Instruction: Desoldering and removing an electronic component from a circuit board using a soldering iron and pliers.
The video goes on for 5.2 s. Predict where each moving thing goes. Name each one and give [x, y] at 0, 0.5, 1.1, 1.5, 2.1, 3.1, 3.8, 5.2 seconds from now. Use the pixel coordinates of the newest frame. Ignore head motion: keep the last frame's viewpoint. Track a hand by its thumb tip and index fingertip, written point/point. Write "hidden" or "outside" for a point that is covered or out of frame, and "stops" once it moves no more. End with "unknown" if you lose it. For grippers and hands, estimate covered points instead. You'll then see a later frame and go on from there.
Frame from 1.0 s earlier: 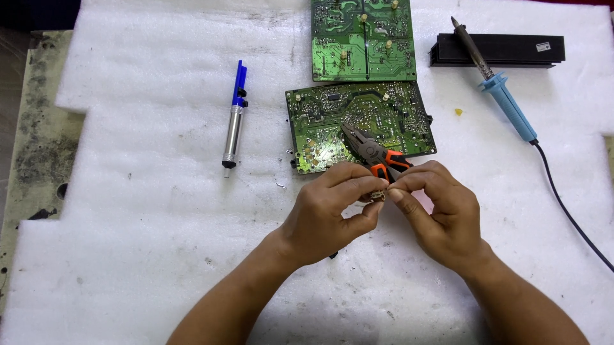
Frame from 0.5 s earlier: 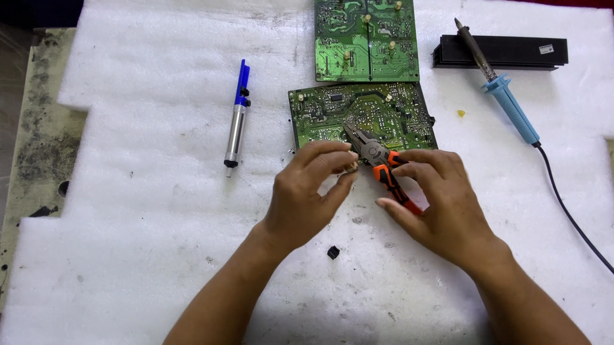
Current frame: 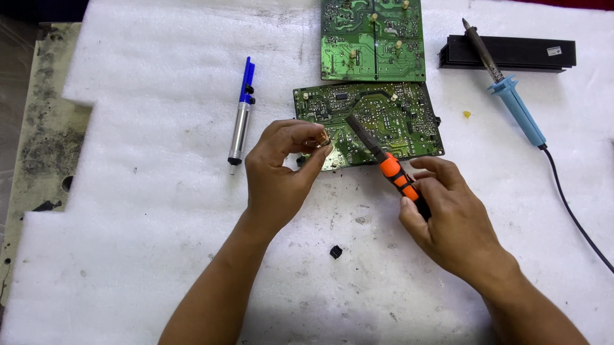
orange and black pliers: [391, 169] [387, 174] [362, 184] [358, 188] [375, 185] [402, 171] [410, 176] [383, 191]
small copper wire coil: [319, 140] [328, 137] [361, 164] [358, 161] [334, 146] [352, 168] [368, 182] [351, 158]
left hand: [329, 147]/[324, 132] [329, 151]/[323, 127] [361, 174]/[361, 155] [350, 166]/[355, 146] [339, 157]/[330, 132] [360, 181]/[350, 160] [364, 181]/[366, 179] [351, 164]/[350, 148]
right hand: [403, 207]/[414, 199] [411, 197]/[384, 186] [366, 226]/[372, 183] [367, 237]/[352, 221] [387, 232]/[368, 225] [412, 219]/[394, 211] [425, 225]/[409, 229] [402, 233]/[387, 222]

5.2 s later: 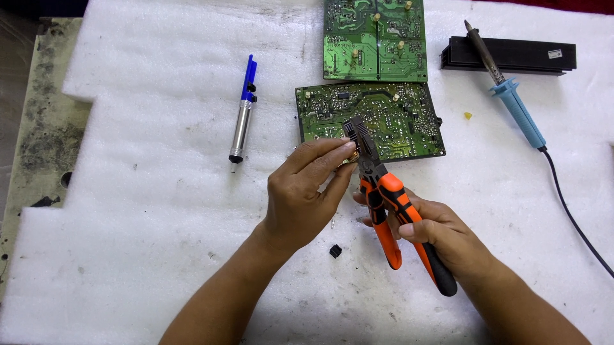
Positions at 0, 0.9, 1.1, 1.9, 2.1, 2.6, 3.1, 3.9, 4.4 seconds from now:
orange and black pliers: [385, 189] [395, 188] [386, 190] [384, 197] [382, 196] [386, 187] [387, 179] [389, 173] [409, 158]
small copper wire coil: [352, 156] [359, 149] [353, 152] [353, 162] [353, 159] [347, 156] [330, 143] [342, 151] [360, 164]
left hand: [352, 162]/[352, 146] [380, 185]/[348, 141] [410, 212]/[393, 176] [386, 196]/[355, 132] [366, 178]/[349, 138] [350, 169]/[346, 145] [341, 152]/[328, 130] [341, 156]/[345, 136] [350, 167]/[357, 153]
right hand: [403, 232]/[387, 220] [390, 224]/[386, 208] [382, 227]/[398, 193] [372, 228]/[370, 217] [369, 227]/[365, 213] [374, 224]/[364, 212] [383, 209]/[367, 195] [395, 215]/[375, 166] [408, 192]/[389, 187]

